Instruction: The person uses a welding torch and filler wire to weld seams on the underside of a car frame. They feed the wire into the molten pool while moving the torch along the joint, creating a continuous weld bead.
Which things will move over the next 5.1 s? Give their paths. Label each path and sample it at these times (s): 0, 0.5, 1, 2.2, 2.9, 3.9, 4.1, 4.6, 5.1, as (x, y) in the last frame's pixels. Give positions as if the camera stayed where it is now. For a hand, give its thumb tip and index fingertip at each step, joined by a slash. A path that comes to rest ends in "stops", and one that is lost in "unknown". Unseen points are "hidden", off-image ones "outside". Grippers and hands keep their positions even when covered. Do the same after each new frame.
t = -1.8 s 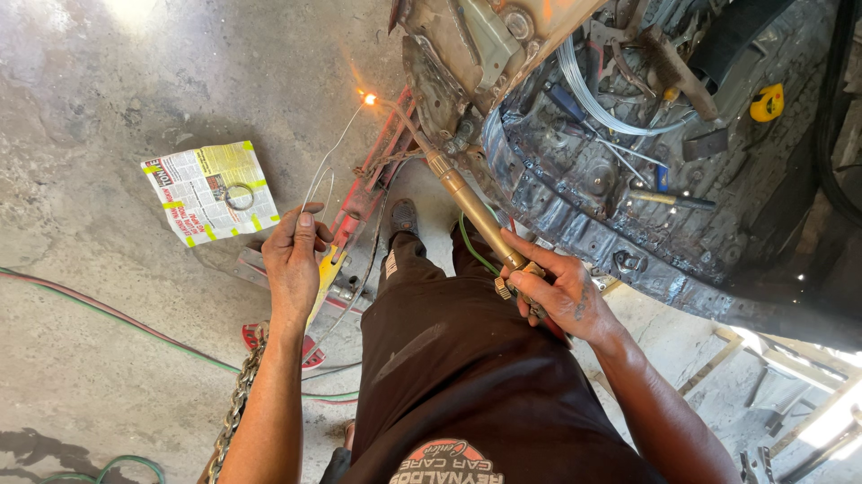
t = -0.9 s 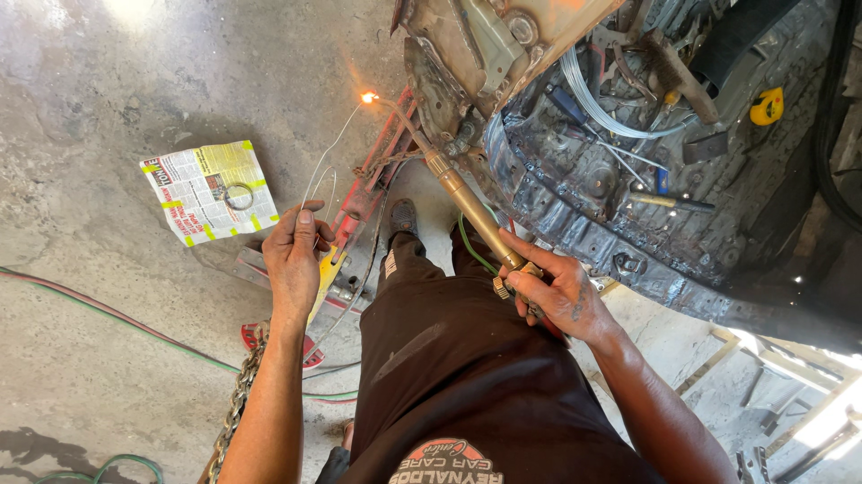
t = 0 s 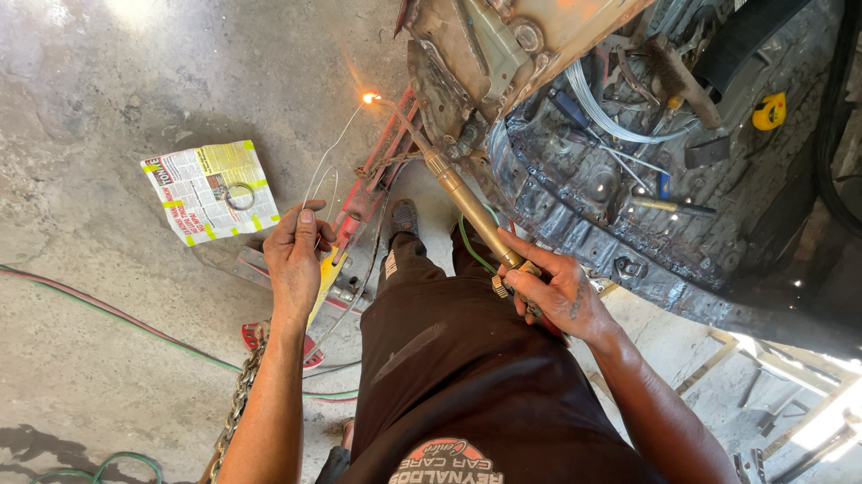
brass gas welding torch: (467, 202) (465, 200) (462, 199) (460, 202) (499, 215) (598, 271) (594, 259) (596, 243) (599, 244)
thin bent filler wire: (323, 157) (323, 157) (320, 157) (320, 159) (305, 172) (468, 145) (467, 152) (461, 157) (482, 149)
left hand: (307, 210)/(325, 204) (306, 209)/(325, 203) (305, 209)/(323, 204) (305, 211)/(323, 205) (289, 224)/(308, 221) (450, 174)/(445, 180) (451, 178)/(445, 183) (440, 189)/(437, 189) (469, 193)/(460, 191)
right hand: (511, 278)/(500, 232) (510, 275)/(498, 231) (509, 273)/(497, 230) (504, 274)/(492, 230) (561, 301)/(549, 256) (628, 375)/(622, 331) (634, 365)/(623, 321) (636, 350)/(627, 305) (637, 349)/(626, 304)

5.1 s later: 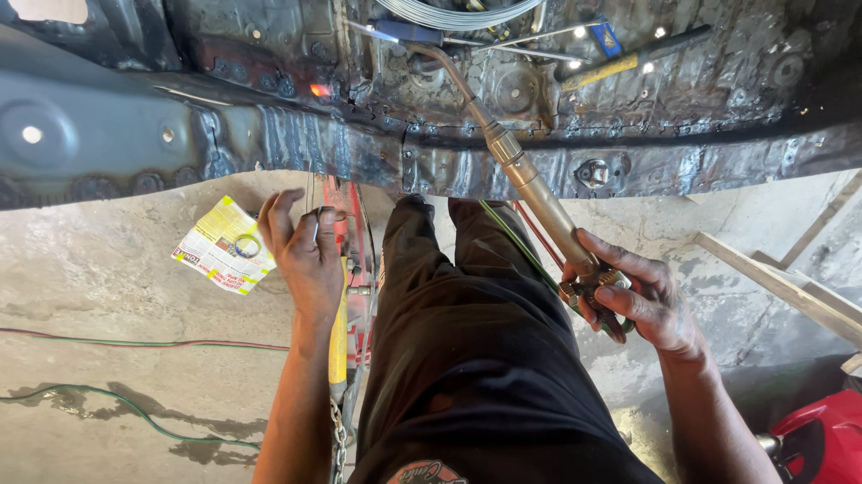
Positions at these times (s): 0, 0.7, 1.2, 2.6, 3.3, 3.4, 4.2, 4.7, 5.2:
brass gas welding torch: (527, 177) (513, 180) (511, 174) (486, 177) stops
left hand: (331, 215)/(325, 216) (325, 237)/(313, 241) (310, 220)/(304, 218) (301, 214)/(296, 190) (291, 211)/(290, 186) (290, 211)/(288, 186) (287, 207)/(286, 180) (287, 207)/(285, 178) (288, 219)/(290, 187)
right hand: (605, 293)/(586, 236) (588, 293)/(569, 237) (591, 287)/(570, 230) (557, 291)/(541, 234) (555, 288)/(541, 233) stops

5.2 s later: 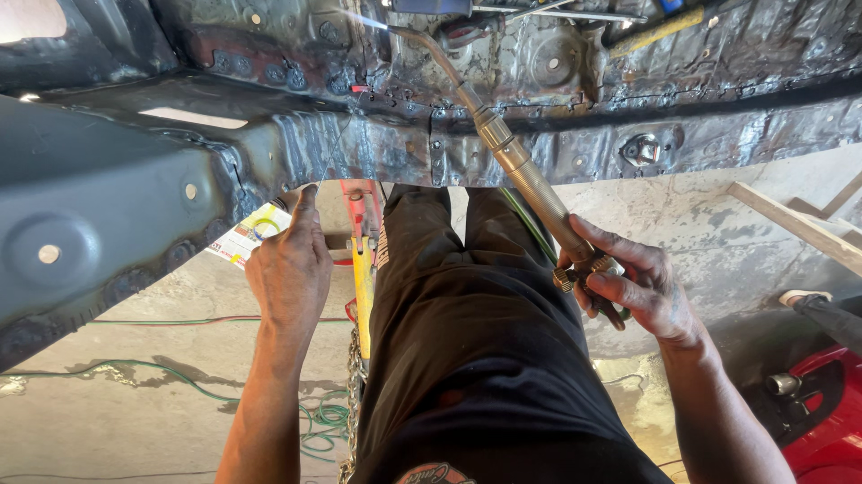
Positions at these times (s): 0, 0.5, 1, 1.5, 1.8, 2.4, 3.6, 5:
brass gas welding torch: (520, 165) (517, 176) (511, 176) (508, 176) (507, 175) (499, 172) (551, 182) (529, 182)
thin bent filler wire: (334, 142) (337, 145) (342, 149) (344, 149) (343, 151) (342, 149) (346, 160) (345, 159)
left hand: (312, 220)/(310, 185) (315, 225)/(316, 197) (320, 227)/(319, 204) (323, 227)/(323, 208) (323, 230)/(322, 210) (327, 227)/(321, 206) (328, 241)/(323, 218) (327, 250)/(318, 211)
right hand: (594, 281)/(580, 224) (589, 280)/(572, 226) (587, 275)/(568, 225) (583, 269)/(564, 221) (581, 261)/(560, 214) (575, 250)/(550, 210) (637, 281)/(604, 239) (614, 281)/(587, 238)

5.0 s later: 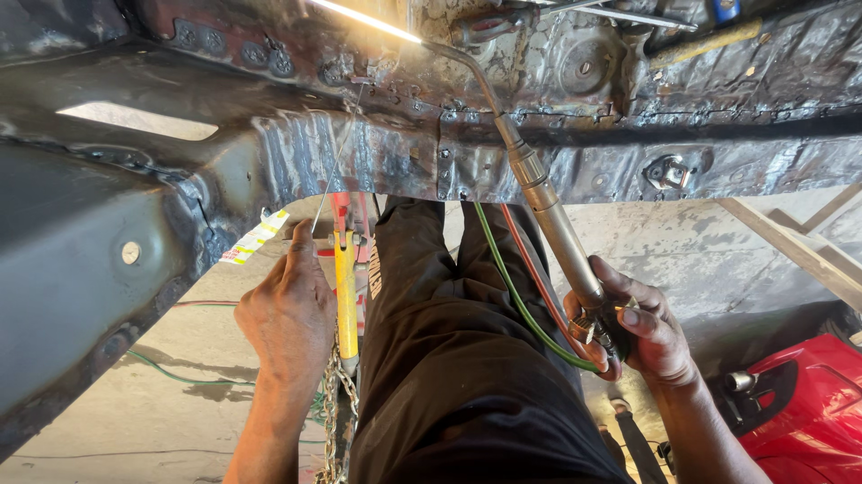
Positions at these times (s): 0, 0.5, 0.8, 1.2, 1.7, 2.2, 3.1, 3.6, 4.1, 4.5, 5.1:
brass gas welding torch: (540, 196) (538, 196) (537, 196) (536, 196) (535, 193) (537, 195) (490, 195) stops
left hand: (311, 262)/(302, 219) (306, 268)/(298, 218) (311, 268)/(299, 220) (310, 270)/(296, 218) (300, 270)/(295, 216) (298, 264)/(296, 218) (301, 280)/(292, 217) (308, 284)/(293, 220) (305, 281)/(294, 219) (313, 284)/(294, 219) (311, 286)/(294, 220)
right hand: (627, 313)/(599, 262) (626, 314)/(600, 263) (625, 314)/(598, 263) (621, 311)/(594, 260) (625, 310)/(598, 257) (623, 310)/(598, 258) (556, 285)/(540, 238) (546, 275)/(529, 233) stops

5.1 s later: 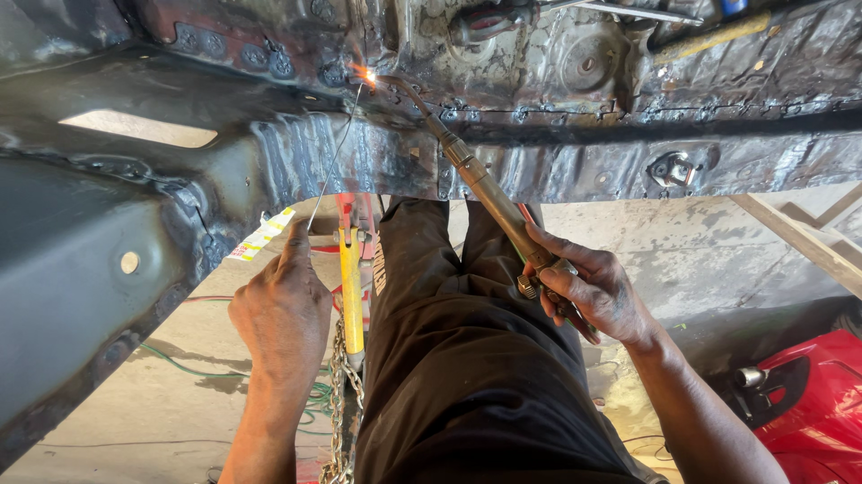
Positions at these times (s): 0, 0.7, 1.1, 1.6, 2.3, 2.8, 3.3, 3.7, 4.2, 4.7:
left hand: (315, 284)/(297, 220) (304, 279)/(297, 219) (300, 280)/(296, 217) (301, 279)/(295, 217) (299, 278)/(294, 216) (296, 272)/(295, 213) (297, 269)/(293, 212) (294, 253)/(293, 220) stops

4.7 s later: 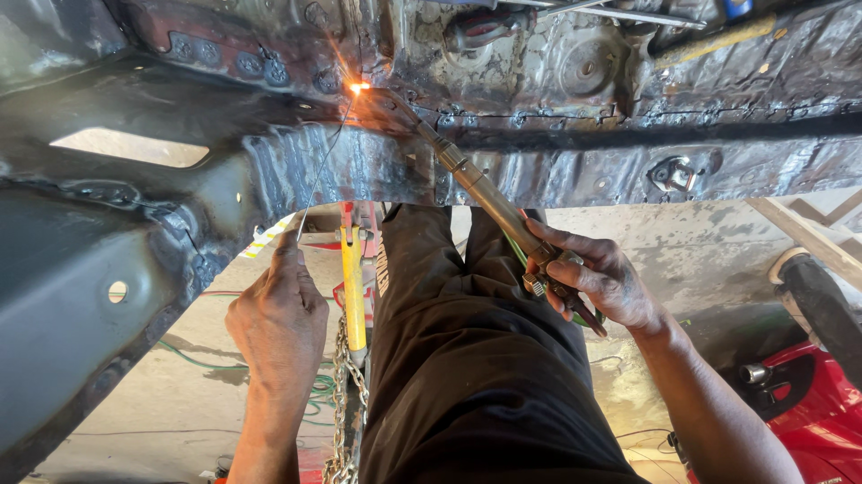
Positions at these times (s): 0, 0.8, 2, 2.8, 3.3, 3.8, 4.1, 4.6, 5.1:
thin bent filler wire: (325, 161) (298, 151) (497, 120) (499, 120) (498, 118) (505, 107) stops
left hand: (296, 263)/(289, 222) (289, 260)/(283, 237) (447, 189)/(448, 183) (448, 187)/(448, 177) (445, 188)/(445, 177) (444, 186)/(447, 176) (453, 180)/(456, 176) (452, 182)/(455, 175) (447, 183)/(452, 174)
right hand: (555, 268)/(534, 225) (560, 272)/(535, 229) (534, 286)/(520, 243) (534, 288)/(521, 241) (533, 286)/(518, 239) (545, 278)/(526, 237) stops

